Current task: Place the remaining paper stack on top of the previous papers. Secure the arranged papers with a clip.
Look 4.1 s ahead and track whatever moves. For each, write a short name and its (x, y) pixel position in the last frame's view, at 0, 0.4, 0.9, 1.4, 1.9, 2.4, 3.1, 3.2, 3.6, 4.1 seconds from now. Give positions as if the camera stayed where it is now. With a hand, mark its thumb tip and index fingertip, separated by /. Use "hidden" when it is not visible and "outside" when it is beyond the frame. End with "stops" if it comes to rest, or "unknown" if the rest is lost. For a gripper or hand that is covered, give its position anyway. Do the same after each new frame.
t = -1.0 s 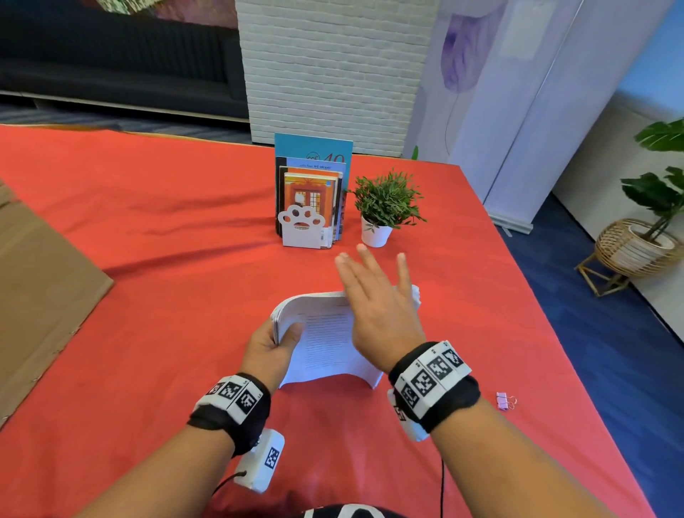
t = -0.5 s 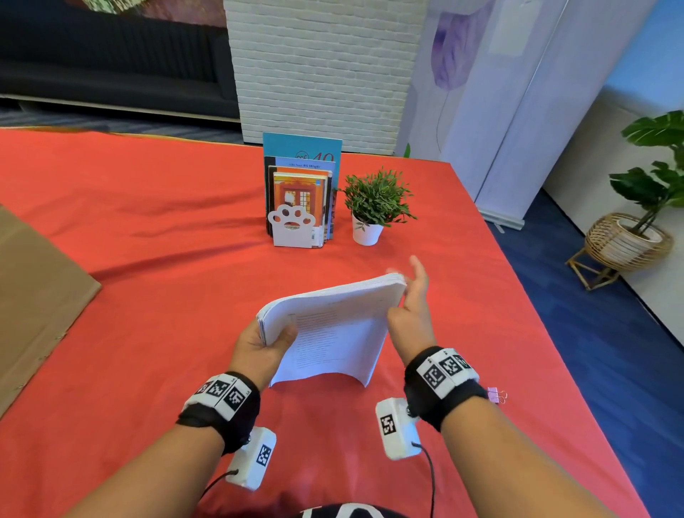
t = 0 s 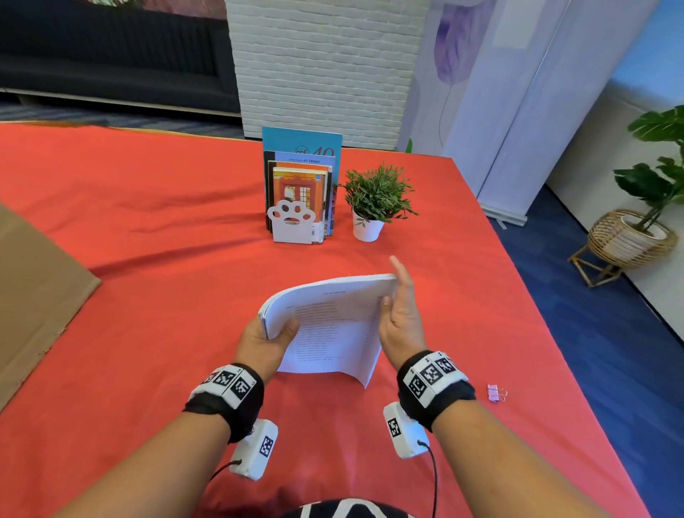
stack of white printed papers: (329, 327) (333, 326) (370, 392) (377, 438) (376, 433) (373, 433) (360, 407) (361, 406) (357, 401) (322, 339)
small pink-purple binder clip: (495, 393) (495, 393) (495, 393) (498, 391) (449, 353) (393, 343) (372, 321) (372, 320) (371, 316) (312, 260)
left hand: (297, 320)/(296, 304) (293, 318)/(298, 310) (332, 348)/(339, 338) (344, 392)/(341, 384) (342, 392)/(344, 387) (343, 392)/(347, 390) (327, 365)/(333, 359) (327, 364)/(333, 359) (325, 359)/(333, 351) (283, 318)/(280, 312)
right hand: (388, 298)/(390, 257) (383, 312)/(383, 296) (417, 351)/(410, 339) (501, 392)/(513, 395) (440, 353)/(444, 357) (386, 341)/(389, 341) (377, 337)/(365, 313) (380, 332)/(365, 310) (362, 334)/(358, 299) (372, 340)/(378, 311)

